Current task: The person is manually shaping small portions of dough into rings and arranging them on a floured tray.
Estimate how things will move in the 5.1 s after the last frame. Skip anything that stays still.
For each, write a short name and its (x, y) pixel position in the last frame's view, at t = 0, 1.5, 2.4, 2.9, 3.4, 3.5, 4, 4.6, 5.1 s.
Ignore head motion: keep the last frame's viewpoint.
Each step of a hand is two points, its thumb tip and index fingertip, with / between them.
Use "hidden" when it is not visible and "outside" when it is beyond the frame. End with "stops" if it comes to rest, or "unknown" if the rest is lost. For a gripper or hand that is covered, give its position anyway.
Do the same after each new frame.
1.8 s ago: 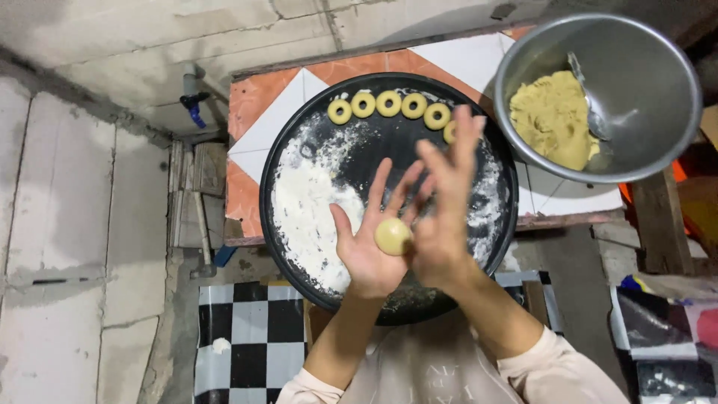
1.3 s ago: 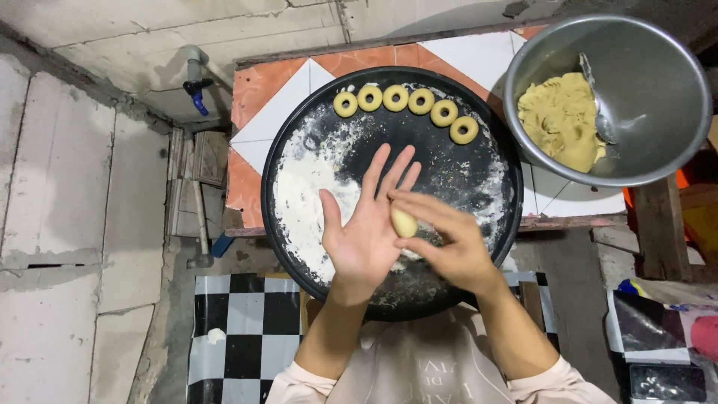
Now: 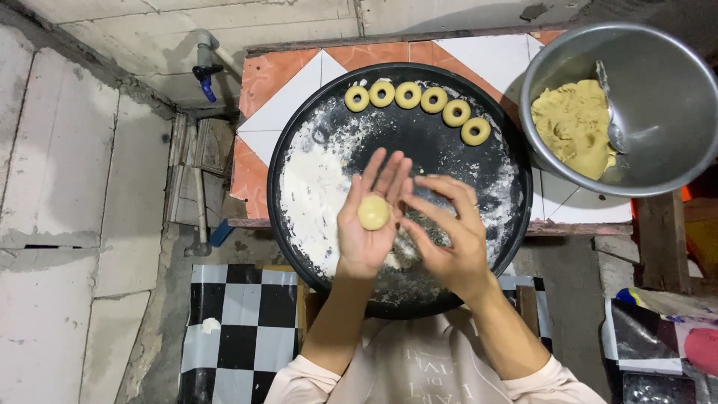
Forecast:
small yellow dough piece: (374, 212) (309, 222) (340, 217) (290, 227) (280, 231) (289, 230) (327, 224) (331, 220) (337, 216)
left hand: (353, 177)/(379, 151) (256, 198)/(294, 158) (292, 189)/(337, 152) (240, 212)/(270, 178) (229, 216)/(259, 181) (242, 212)/(273, 179) (288, 196)/(328, 169) (303, 188)/(349, 166) (314, 187)/(362, 167)
right hand: (403, 220)/(406, 197) (333, 220)/(339, 188) (340, 226)/(378, 160) (351, 208)/(345, 192) (334, 260)/(320, 234) (352, 238)/(329, 218) (364, 243)/(337, 231) (363, 237)/(345, 229) (367, 235)/(360, 229)

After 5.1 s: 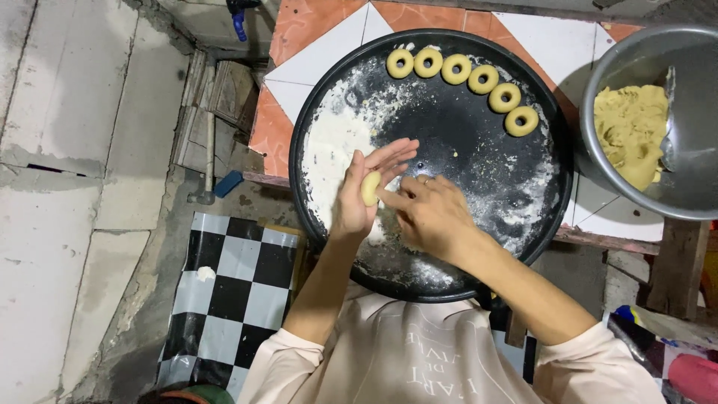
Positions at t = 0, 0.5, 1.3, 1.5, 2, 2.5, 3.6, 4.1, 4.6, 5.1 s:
small yellow dough piece: (370, 189) (371, 187) (376, 184) (379, 182) (384, 186) (402, 161) (329, 184) (321, 186) (361, 193) (372, 193)
left hand: (354, 153)/(406, 140) (354, 156)/(410, 142) (369, 154)/(411, 136) (379, 147)/(413, 138) (395, 151)/(420, 140) (402, 165)/(403, 134) (304, 152)/(321, 134) (274, 155)/(318, 138) (329, 158)/(371, 150) (369, 165)/(398, 153)
right hand: (396, 212)/(389, 205) (399, 206)/(384, 199) (396, 219)/(371, 188) (404, 200)/(383, 191) (406, 205)/(377, 182) (406, 195)/(402, 175) (348, 254)/(341, 222) (356, 213)/(362, 189) (383, 218)/(379, 206) (387, 205)/(366, 200)

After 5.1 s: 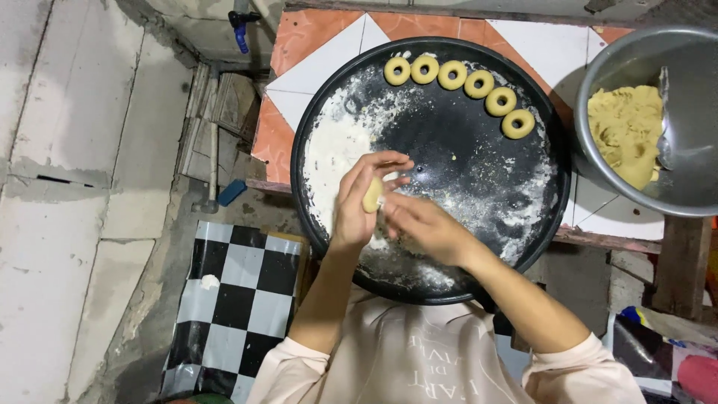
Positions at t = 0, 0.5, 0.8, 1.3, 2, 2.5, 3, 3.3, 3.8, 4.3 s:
small yellow dough piece: (372, 194) (377, 183) (382, 186) (380, 186) (405, 185) (427, 199) (437, 208) (446, 216) (449, 212) (457, 224)
left hand: (369, 167)/(397, 154) (368, 165)/(387, 157) (358, 163)/(392, 158) (360, 165)/(391, 160) (404, 179)/(414, 166) (431, 223)/(436, 175) (440, 229)/(434, 176) (455, 259)/(461, 197) (456, 230)/(453, 191) (463, 254)/(477, 206)
right hand: (388, 206)/(368, 202) (385, 208)/(393, 179) (382, 222)/(383, 186) (386, 228)/(385, 192) (461, 180)/(404, 186) (489, 180)/(413, 195) (498, 198)/(419, 204) (502, 210)/(426, 207) (497, 209)/(421, 214) (487, 214)/(430, 252)

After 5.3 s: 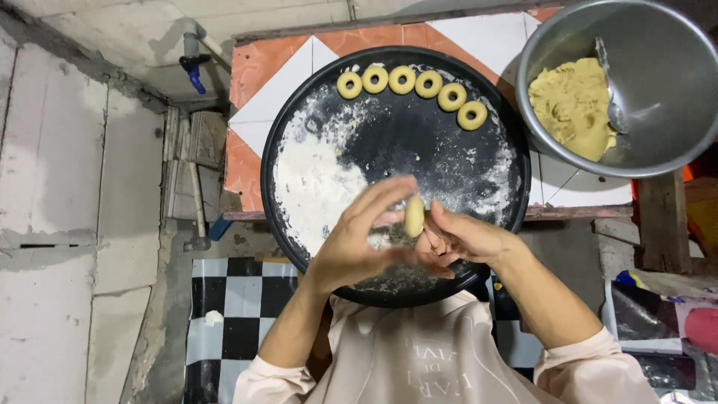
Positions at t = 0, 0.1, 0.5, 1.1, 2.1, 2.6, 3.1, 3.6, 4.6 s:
small yellow dough piece: (414, 215) (411, 214) (411, 219) (414, 223) (364, 205) (381, 215) (417, 207) (416, 210) (423, 212)
left hand: (426, 270)/(421, 197) (417, 233)/(415, 193) (422, 250)/(421, 203) (427, 256)/(424, 200) (340, 177)/(366, 174) (373, 186)/(408, 179) (423, 239)/(426, 190) (417, 226)/(416, 197) (426, 234)/(421, 187)
right hand: (438, 202)/(427, 268) (433, 201)/(424, 266) (428, 205)/(430, 265) (428, 201)/(440, 257) (411, 233)/(402, 207) (387, 246)/(375, 219) (461, 195)/(400, 207) (441, 204)/(394, 236) (433, 190)/(439, 244)

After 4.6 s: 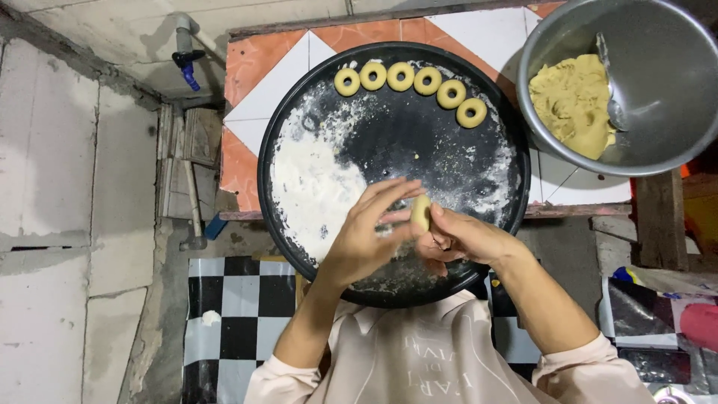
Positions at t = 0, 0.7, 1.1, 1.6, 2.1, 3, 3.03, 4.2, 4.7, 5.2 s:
small yellow dough piece: (421, 213) (416, 227) (375, 200) (373, 227) (390, 217) (408, 142) (408, 142) (458, 153) (486, 138) (490, 135)
left hand: (424, 236)/(418, 187) (432, 248)/(427, 211) (360, 182)/(380, 173) (340, 176)/(390, 169) (388, 187)/(397, 169) (410, 151)/(401, 129) (410, 152)/(401, 130) (448, 150)/(447, 137) (482, 156)/(473, 133) (495, 153)/(475, 129)
right hand: (430, 190)/(437, 245) (438, 202)/(451, 247) (442, 213)/(423, 189) (400, 269)/(380, 231) (384, 232)/(387, 213) (409, 151)/(413, 133) (409, 151)/(413, 133) (456, 154)/(464, 135) (500, 168)/(507, 146) (510, 180)/(508, 166)

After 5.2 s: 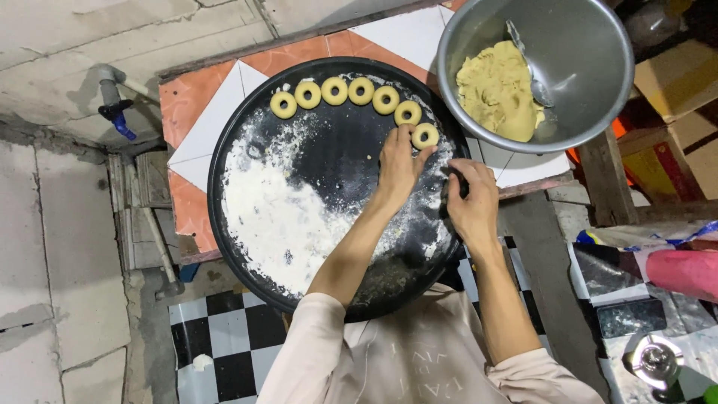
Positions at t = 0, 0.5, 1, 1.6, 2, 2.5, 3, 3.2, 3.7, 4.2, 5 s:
left hand: (437, 150)/(415, 130) (442, 154)/(414, 141) (346, 248)/(351, 252) (470, 160)/(475, 148) (475, 109)/(488, 73) (491, 105)/(497, 75) (477, 110)/(490, 81) (475, 106)/(493, 74) (480, 110)/(497, 78) (528, 77)/(521, 88) (491, 105)/(502, 72)
right hand: (454, 175)/(449, 162) (443, 182)/(441, 170) (371, 253)/(356, 257) (555, 124)/(557, 100) (495, 141)/(495, 81) (493, 139)/(499, 99) (490, 135)/(496, 102) (491, 132)/(491, 85) (494, 136)/(494, 80) (487, 126)/(502, 84) (490, 136)/(483, 108)

